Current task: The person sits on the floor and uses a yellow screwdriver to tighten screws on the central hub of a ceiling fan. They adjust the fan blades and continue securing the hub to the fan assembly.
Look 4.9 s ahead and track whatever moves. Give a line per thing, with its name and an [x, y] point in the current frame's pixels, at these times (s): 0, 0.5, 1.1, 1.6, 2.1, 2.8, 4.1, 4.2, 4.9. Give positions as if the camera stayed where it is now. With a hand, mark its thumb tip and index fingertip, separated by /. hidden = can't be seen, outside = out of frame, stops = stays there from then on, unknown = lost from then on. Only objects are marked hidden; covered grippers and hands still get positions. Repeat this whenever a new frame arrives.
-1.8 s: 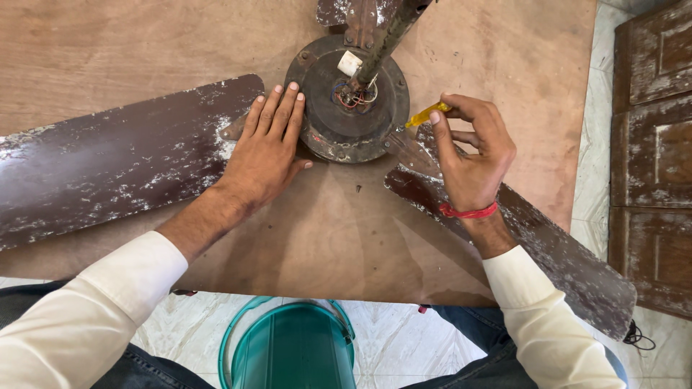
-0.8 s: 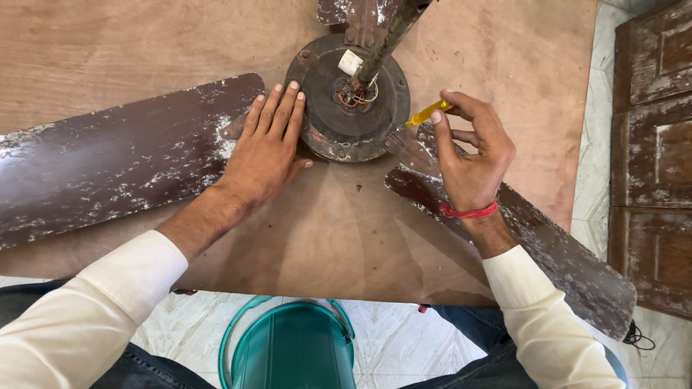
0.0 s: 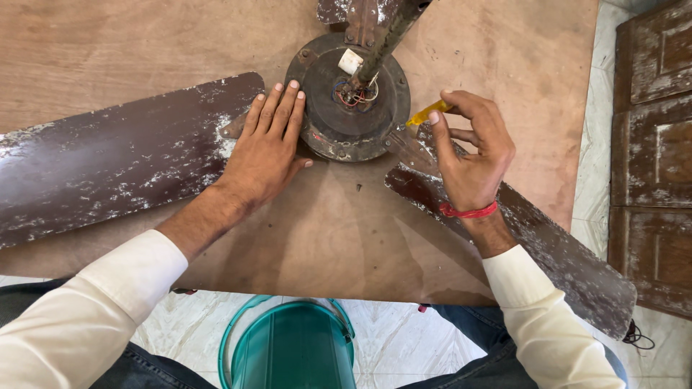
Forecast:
right hand: [435, 114]/[445, 93] [432, 113]/[444, 92] [435, 113]/[447, 91] [433, 114]/[445, 94] [437, 114]/[448, 91] [435, 114]/[449, 89] [441, 113]/[452, 87] [441, 113]/[452, 87] [423, 132]/[413, 112]

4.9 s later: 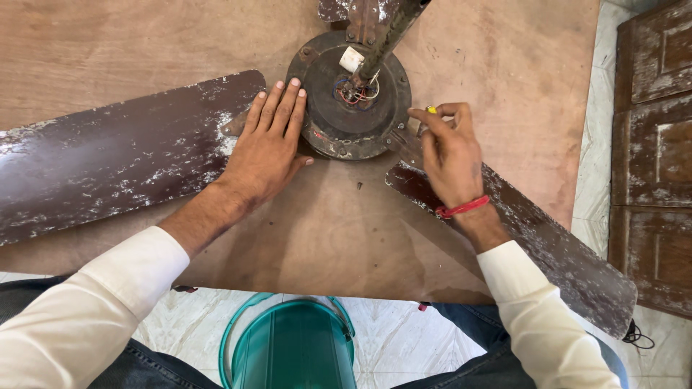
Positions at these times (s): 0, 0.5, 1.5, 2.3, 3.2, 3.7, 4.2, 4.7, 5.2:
yellow screwdriver: [430, 111] [424, 132] [371, 200] [410, 151] [418, 134] [413, 134] [411, 136] stops
small metal screw: [402, 125] [400, 127] [359, 220] stops
right hand: [424, 129]/[414, 109] [404, 129]/[404, 115] [363, 224]/[365, 213] [412, 151]/[420, 121] [421, 131]/[435, 117] [413, 133]/[426, 112] [415, 133]/[420, 119] [416, 138]/[416, 123] [413, 137]/[407, 118]

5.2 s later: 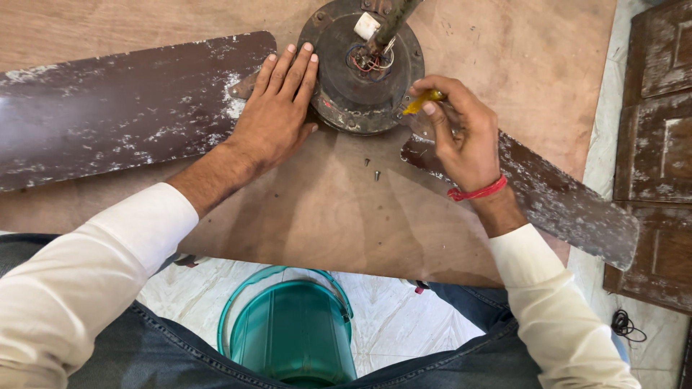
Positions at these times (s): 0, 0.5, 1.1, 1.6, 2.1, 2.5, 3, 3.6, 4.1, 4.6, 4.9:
right hand: [426, 103]/[420, 82] [427, 103]/[439, 81] [428, 103]/[428, 79] [423, 101]/[428, 75] [431, 99]/[431, 76] [421, 102]/[427, 74] [433, 99]/[434, 72] [429, 98]/[435, 72] [430, 102]/[427, 82] [426, 101]/[431, 79] [435, 96]/[441, 75]

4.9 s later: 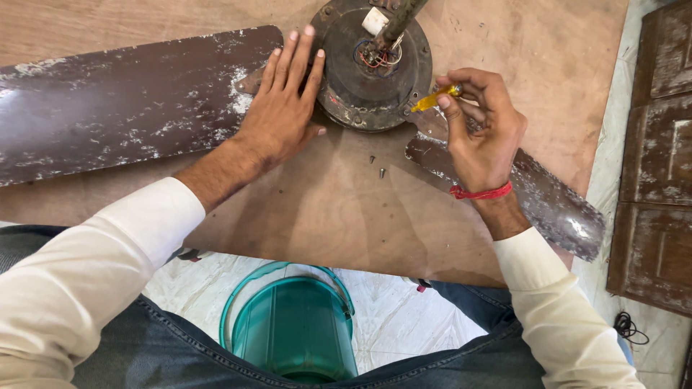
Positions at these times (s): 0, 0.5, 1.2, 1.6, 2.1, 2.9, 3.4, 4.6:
left hand: [324, 130]/[319, 51] [308, 129]/[319, 51] [309, 131]/[318, 49] [308, 130]/[313, 47] stops
right hand: [443, 94]/[450, 73] [431, 100]/[441, 79] [440, 96]/[443, 75] [436, 98]/[446, 77] [435, 98]/[442, 77] [444, 96]/[447, 72] [440, 99]/[448, 75] [437, 98]/[448, 72]

